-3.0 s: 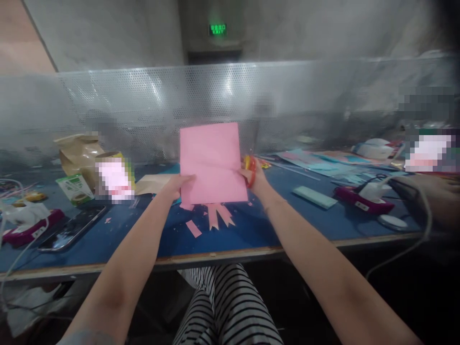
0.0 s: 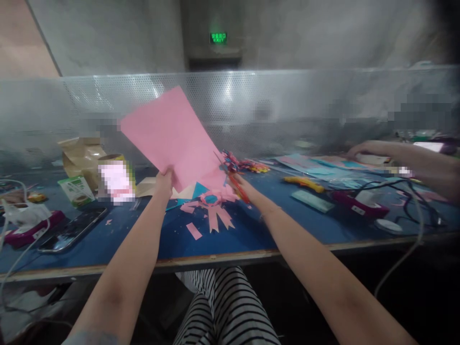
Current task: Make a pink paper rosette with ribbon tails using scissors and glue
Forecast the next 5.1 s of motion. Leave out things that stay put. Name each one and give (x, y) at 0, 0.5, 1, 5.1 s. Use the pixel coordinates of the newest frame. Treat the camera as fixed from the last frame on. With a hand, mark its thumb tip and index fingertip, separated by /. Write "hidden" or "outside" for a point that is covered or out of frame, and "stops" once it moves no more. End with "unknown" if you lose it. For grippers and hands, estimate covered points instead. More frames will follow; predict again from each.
large pink paper sheet: (173, 142) (174, 142) (173, 142) (193, 148)
left hand: (172, 166)/(171, 164) (172, 165)/(172, 164) (171, 165)/(171, 164) (185, 170)/(183, 168)

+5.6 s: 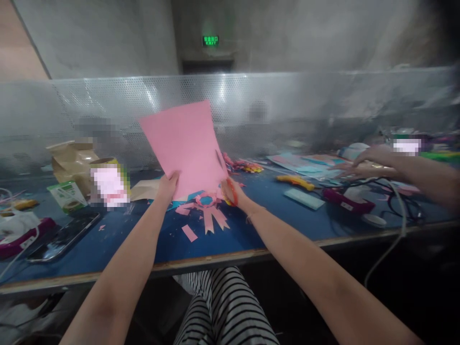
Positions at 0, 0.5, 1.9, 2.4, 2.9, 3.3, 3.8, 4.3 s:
large pink paper sheet: (185, 149) (192, 152) (198, 156) (204, 163) (203, 163) (206, 169) stops
red and yellow scissors: (227, 184) (229, 184) (231, 186) (232, 185) (234, 185) stops
left hand: (179, 171)/(178, 170) (180, 173)/(180, 172) (185, 176)/(186, 175) (188, 179)/(189, 178) (188, 179)/(189, 178) (191, 182)/(190, 183) (191, 182)/(191, 183) (193, 184)/(193, 185)

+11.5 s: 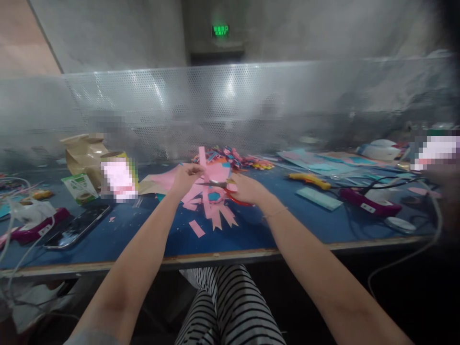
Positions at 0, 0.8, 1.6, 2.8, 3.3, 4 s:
red and yellow scissors: (229, 189) (228, 188) (238, 189) (239, 182) (239, 181) (265, 189)
cream paper sheet: (150, 187) (150, 187) (150, 187) hidden (146, 178) (192, 121)
left hand: (204, 173)/(204, 172) (202, 172)/(204, 172) (200, 185)/(200, 176) unknown
right hand: (226, 191)/(228, 183) (229, 191)/(231, 185) (235, 188)/(240, 187) (240, 186)/(242, 185) (241, 186)/(241, 188) (230, 174)/(227, 170)

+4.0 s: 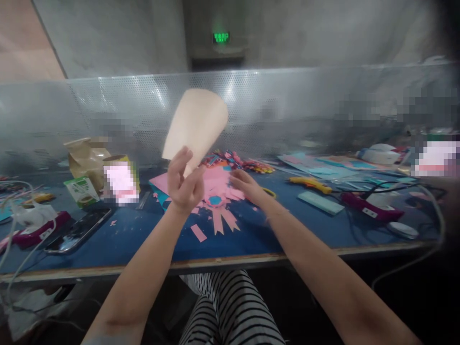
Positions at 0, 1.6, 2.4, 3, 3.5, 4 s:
red and yellow scissors: (267, 193) hidden (256, 196) (255, 198) (258, 185) (256, 180)
cream paper sheet: (196, 127) (216, 193) (206, 172) (199, 178) (191, 161) (201, 176)
left hand: (202, 171)/(205, 168) (183, 177)/(184, 178) (182, 183)/(183, 178) (179, 187)/(178, 179) (175, 174)/(175, 168) (180, 186)/(180, 181)
right hand: (232, 177)/(229, 173) (246, 184)/(242, 179) (250, 184)/(252, 185) (252, 200)/(256, 190) (247, 179)/(250, 178) (247, 170)/(249, 173)

